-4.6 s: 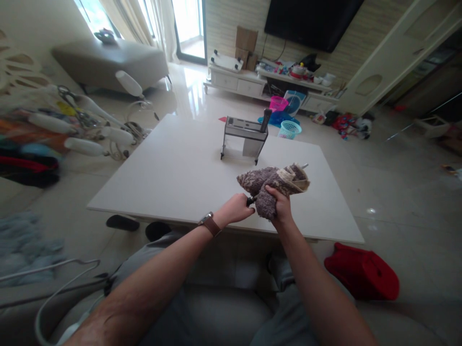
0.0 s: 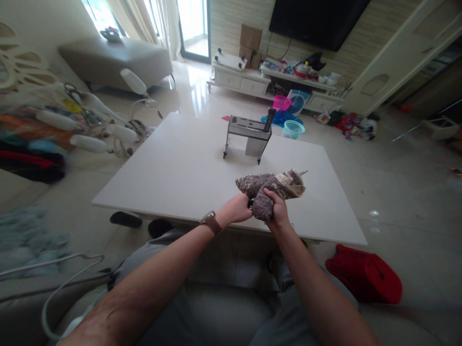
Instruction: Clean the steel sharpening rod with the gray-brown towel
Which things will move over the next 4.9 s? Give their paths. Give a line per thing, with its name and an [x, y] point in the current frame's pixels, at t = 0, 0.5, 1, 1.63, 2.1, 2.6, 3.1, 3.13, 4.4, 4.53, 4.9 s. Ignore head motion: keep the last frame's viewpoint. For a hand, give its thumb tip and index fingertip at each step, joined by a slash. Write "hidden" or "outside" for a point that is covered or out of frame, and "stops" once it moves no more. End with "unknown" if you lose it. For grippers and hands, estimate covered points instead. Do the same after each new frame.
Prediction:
steel sharpening rod with black handle: [267, 193] [269, 195] [264, 192] [270, 196] [272, 186] [276, 188] [274, 192] [275, 192] [276, 190] [277, 186] [276, 185]
gray-brown fluffy towel: [270, 189] [300, 183] [266, 190] [302, 182] [284, 183] [282, 183] [305, 182] [301, 181] [310, 180] [294, 182] [275, 186]
left hand: [254, 209]/[257, 208] [250, 207]/[246, 210] [252, 207]/[253, 207] [250, 206]/[247, 210] [260, 204]/[253, 208] [261, 208]/[255, 210] [260, 214]/[251, 212] [260, 213]/[251, 211] [263, 200]/[253, 209] [265, 197]/[255, 207] [262, 196]/[253, 206]
right hand: [263, 189]/[267, 188] [298, 178]/[298, 177] [260, 190]/[263, 189] [297, 178]/[298, 177] [279, 184]/[280, 183] [274, 184]/[281, 182] [299, 178]/[300, 179] [295, 179]/[296, 179] [308, 178]/[306, 175] [289, 183]/[288, 181] [265, 188]/[273, 185]

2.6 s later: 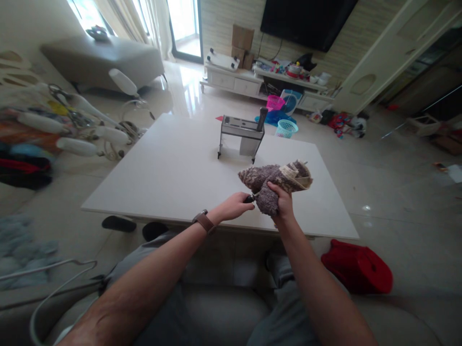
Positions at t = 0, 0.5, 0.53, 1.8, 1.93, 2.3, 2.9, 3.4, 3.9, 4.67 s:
gray-brown fluffy towel: [275, 182] [297, 179] [293, 179] [301, 178] [286, 180] [268, 184] [309, 180] [274, 182] [278, 181] [284, 180]
left hand: [255, 207]/[249, 209] [254, 212]/[245, 210] [254, 212]/[245, 210] [256, 199]/[248, 208] [258, 195]/[249, 205] [256, 195]/[247, 205] [253, 199]/[250, 204] [256, 190]/[249, 203] [255, 192]/[246, 206] [253, 193]/[249, 205]
right hand: [267, 183]/[274, 180] [291, 176]/[292, 176] [288, 177]/[288, 177] [299, 176]/[298, 172] [281, 181]/[281, 179] [258, 187]/[267, 184] [304, 175]/[309, 175] [268, 184]/[271, 183] unknown

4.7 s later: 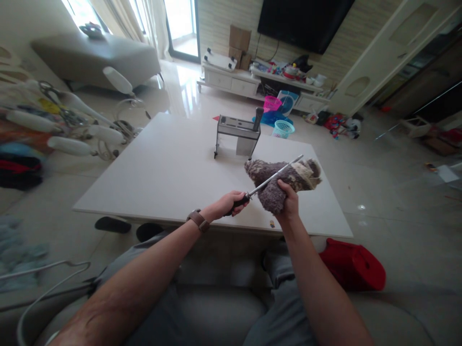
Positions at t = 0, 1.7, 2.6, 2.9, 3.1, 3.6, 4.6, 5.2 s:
steel sharpening rod with black handle: [264, 184] [261, 175] [269, 185] [269, 191] [268, 193] [262, 183] [268, 192] [259, 176]
gray-brown fluffy towel: [280, 180] [279, 182] [274, 181] [298, 178] [311, 178] [263, 185] [301, 178] [275, 182]
left hand: [250, 193]/[245, 204] [250, 191]/[246, 201] [255, 195]/[246, 206] [256, 201]/[250, 207] [256, 199]/[248, 209] [251, 190]/[243, 203] [254, 200]/[246, 211] [248, 189]/[241, 202]
right hand: [276, 180]/[276, 180] [274, 180]/[274, 179] [266, 182]/[273, 179] [298, 175]/[300, 172] [308, 174]/[307, 171] [255, 186]/[261, 183] [299, 174]/[298, 173] [271, 180]/[271, 179]

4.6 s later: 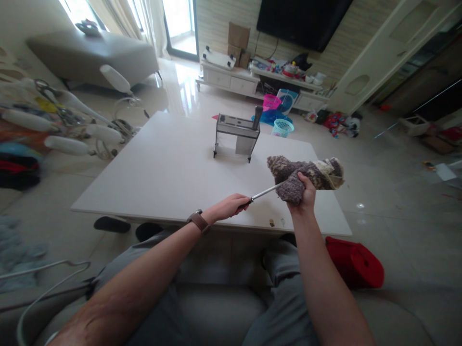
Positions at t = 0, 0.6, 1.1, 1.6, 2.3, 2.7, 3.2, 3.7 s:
steel sharpening rod with black handle: [267, 191] [258, 175] [264, 182] [268, 191] [260, 181] [263, 183] [266, 191] [263, 182]
gray-brown fluffy towel: [300, 177] [274, 180] [264, 183] [262, 183] [259, 183] [266, 181] [307, 177] [273, 180]
left hand: [253, 199]/[245, 210] [247, 188]/[240, 201] [252, 190]/[244, 204] [252, 196]/[243, 209] [249, 189]/[240, 205] [250, 191]/[243, 205] [250, 201]/[248, 205] [251, 192]/[244, 204]
right hand: [298, 173]/[298, 172] [270, 179]/[270, 178] [257, 183]/[263, 182] unknown

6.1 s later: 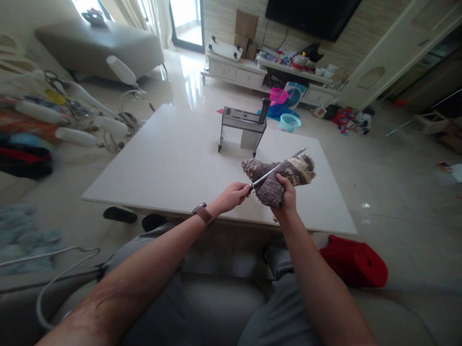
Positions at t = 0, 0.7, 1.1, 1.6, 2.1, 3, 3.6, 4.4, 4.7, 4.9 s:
steel sharpening rod with black handle: [267, 175] [268, 178] [270, 183] [269, 177] [265, 177] [269, 183] [266, 175] [267, 179] [268, 185] [267, 184]
gray-brown fluffy towel: [278, 177] [270, 179] [292, 174] [303, 173] [264, 178] [300, 172] [276, 176] [278, 176] [299, 173] [315, 174]
left hand: [256, 186]/[246, 197] [256, 187]/[246, 198] [256, 194]/[253, 201] [256, 188]/[249, 198] [255, 184]/[245, 197] [254, 191]/[248, 201] [251, 196]/[244, 198] stops
right hand: [275, 174]/[273, 174] [263, 179]/[267, 177] [288, 170]/[289, 171] [303, 169]/[300, 166] [256, 180]/[263, 177] [300, 168]/[300, 166] [272, 175]/[272, 173] [271, 174]/[277, 173] [299, 170]/[300, 167] [311, 168]/[311, 163]

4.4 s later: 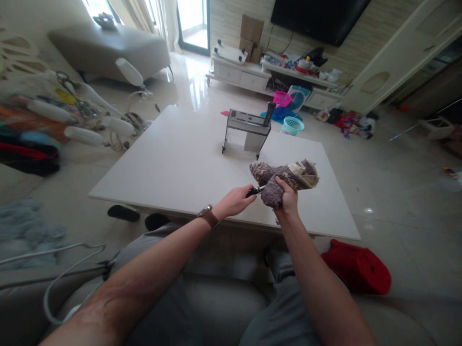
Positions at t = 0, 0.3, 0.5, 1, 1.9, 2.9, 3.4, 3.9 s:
gray-brown fluffy towel: [282, 179] [303, 176] [319, 177] [273, 180] hidden [273, 180] [317, 178] hidden
right hand: [275, 176]/[281, 175] [303, 173]/[304, 170] [315, 172]/[315, 166] [264, 182]/[270, 180] unknown

